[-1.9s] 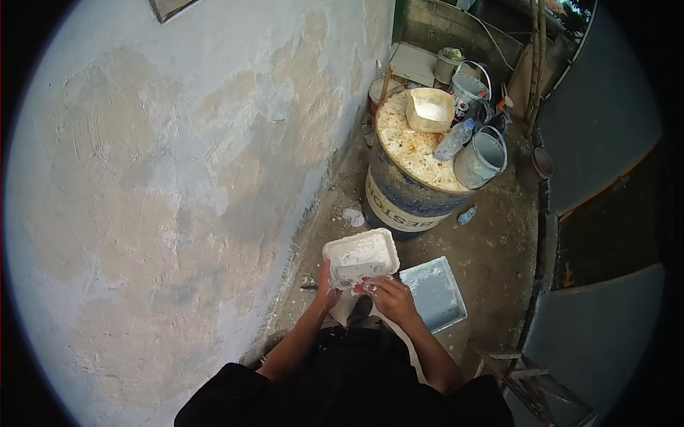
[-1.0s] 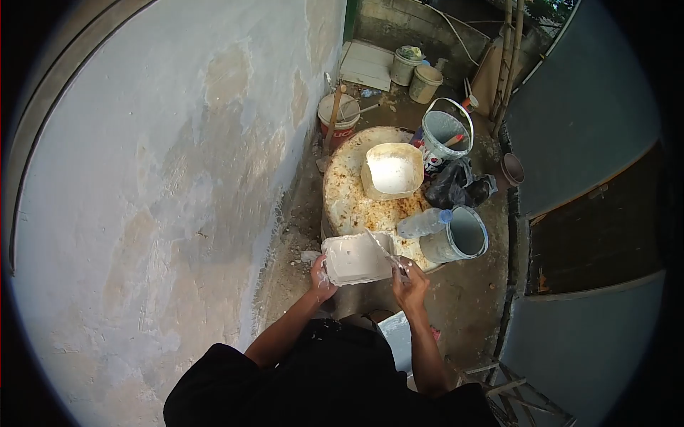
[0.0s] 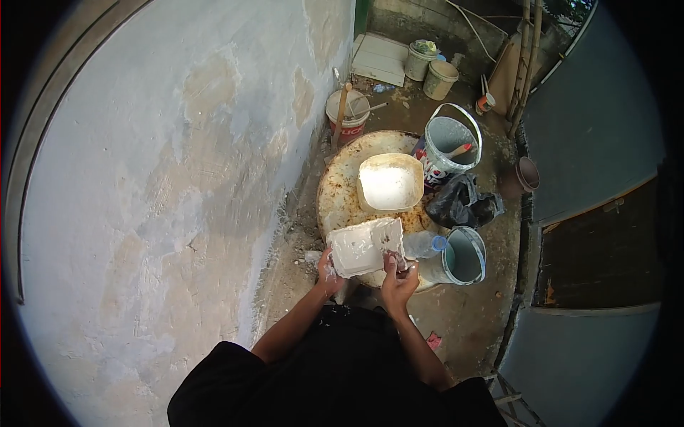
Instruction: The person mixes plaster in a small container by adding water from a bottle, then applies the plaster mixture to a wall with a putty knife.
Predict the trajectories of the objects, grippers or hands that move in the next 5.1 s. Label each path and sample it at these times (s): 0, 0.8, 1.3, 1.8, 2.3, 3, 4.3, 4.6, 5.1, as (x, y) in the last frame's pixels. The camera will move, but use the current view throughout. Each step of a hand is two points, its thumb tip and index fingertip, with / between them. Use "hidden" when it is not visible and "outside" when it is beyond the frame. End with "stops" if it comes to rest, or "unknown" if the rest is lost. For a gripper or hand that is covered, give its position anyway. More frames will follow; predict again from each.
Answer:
small white rectangular plaster tray: (361, 248) (347, 243) (351, 244) (354, 247) (351, 245) (333, 242) (343, 241) (341, 252) (333, 257)
red plaster-covered putty scraper: (392, 244) (373, 250) (376, 263) (367, 257) (359, 268) (343, 264) (353, 264) stops
yellowish plastic tub of plaster powder: (390, 183) (390, 183) (390, 183) (390, 183) (390, 183) (391, 183) (369, 179) (353, 203) (359, 217)
left hand: (331, 247)/(348, 240) (323, 248)/(339, 239) (321, 243)/(337, 237) (325, 242)/(338, 238) (320, 242)/(336, 235) (303, 239)/(318, 232) (314, 233)/(323, 235) (310, 240)/(319, 241) (310, 245)/(319, 246)
right hand: (392, 259)/(395, 258) (373, 258)/(381, 251) (385, 267)/(390, 263) (378, 267)/(374, 261) (365, 281)/(363, 275) (398, 198)/(419, 214) (394, 190)/(407, 192) (370, 215)/(397, 195) (370, 238)/(406, 201)

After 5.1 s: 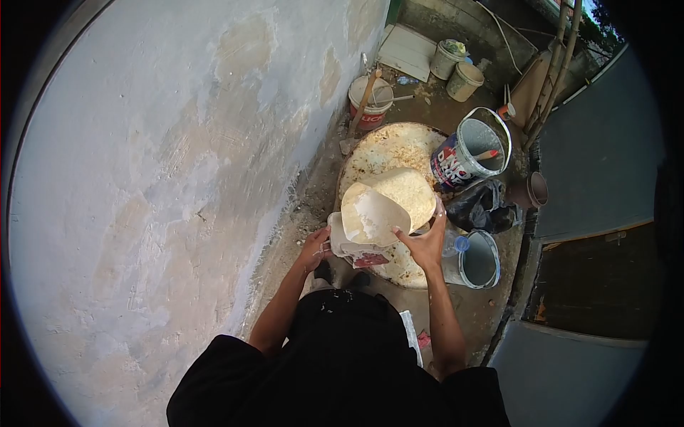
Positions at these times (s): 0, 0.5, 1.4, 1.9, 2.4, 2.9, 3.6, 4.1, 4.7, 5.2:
yellowish plastic tub of plaster powder: (387, 206) (383, 210) (382, 214) (381, 216) (378, 219) (378, 219) (380, 218) (372, 211) (379, 215) (381, 217)
right hand: (396, 229)/(437, 197) (388, 238)/(425, 202) (388, 242)/(424, 207) (385, 244)/(422, 208) (384, 244)/(418, 210) (384, 246)/(418, 211) (386, 243)/(421, 209) (377, 239)/(414, 205) (384, 241)/(421, 207) (391, 242)/(422, 211)

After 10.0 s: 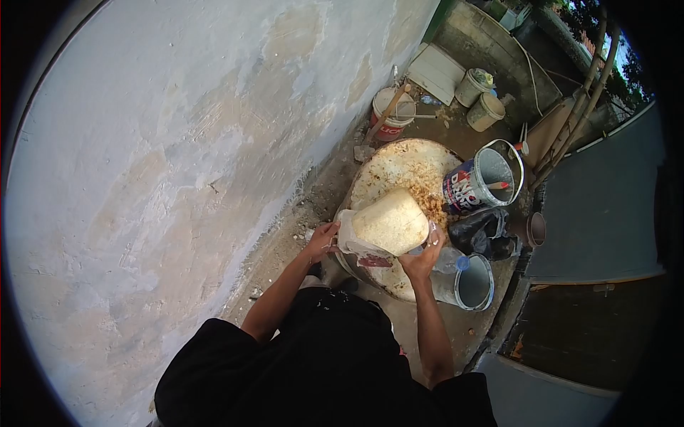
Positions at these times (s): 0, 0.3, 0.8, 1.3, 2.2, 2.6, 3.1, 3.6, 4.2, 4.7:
small white rectangular plaster tray: (348, 235) (346, 234) (346, 233) (353, 232) (342, 227) (361, 234) stops
red plaster-covered putty scraper: (374, 259) (373, 259) (374, 259) (374, 257) (373, 258) (373, 258) (371, 259) (371, 258) (373, 259) (378, 232)
yellowish plastic tub of plaster powder: (390, 222) (390, 224) (390, 223) (399, 220) (383, 232) (408, 216) (417, 190) (423, 191) stops
right hand: (398, 243)/(432, 224) (397, 248)/(430, 229) (398, 245)/(429, 225) (398, 241)/(442, 226) (388, 253)/(426, 236) (412, 235)/(454, 223) (427, 207)/(432, 208) (431, 209)/(427, 211) (376, 272)/(383, 253) (390, 243)/(383, 234)

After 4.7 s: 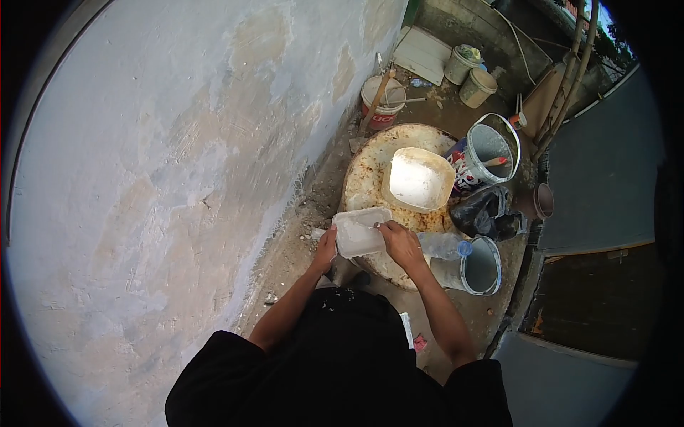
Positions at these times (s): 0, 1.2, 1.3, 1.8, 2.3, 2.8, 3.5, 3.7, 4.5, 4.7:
red plaster-covered putty scraper: (374, 226) (373, 248) (370, 254) (373, 256) (370, 259) (368, 262) stops
clear plastic water bottle with blue cap: (442, 246) (442, 246) (442, 246) (442, 246) (435, 244) (395, 265) (389, 268) stops
right hand: (387, 235)/(380, 227) (384, 256)/(376, 248) (380, 262)/(376, 255) (415, 268)/(437, 265) (412, 244)/(435, 234) (404, 290)/(413, 257) (404, 295)/(409, 262) stops

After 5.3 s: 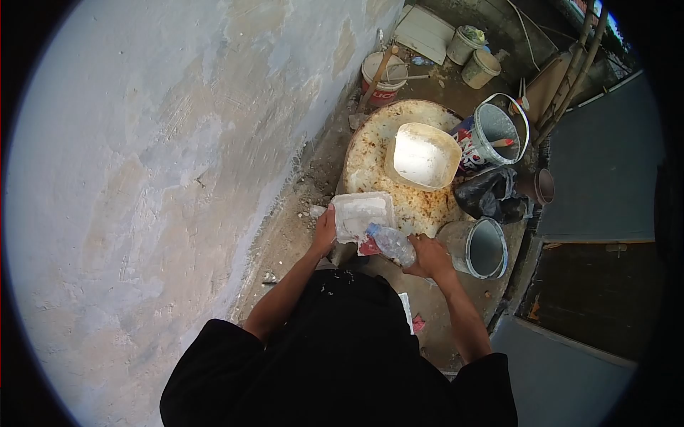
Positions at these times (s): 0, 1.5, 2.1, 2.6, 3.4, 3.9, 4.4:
red plaster-covered putty scraper: hidden (370, 236) (372, 235) (363, 234) (358, 213) (362, 211) (357, 221)
clear plastic water bottle with blue cap: (392, 243) (434, 211) stops
right hand: (406, 270)/(412, 239) (415, 216)/(433, 207) (408, 240)/(425, 231) (379, 246)/(374, 237) (368, 223)/(360, 215) (375, 221)/(361, 214) (366, 230)/(359, 221)

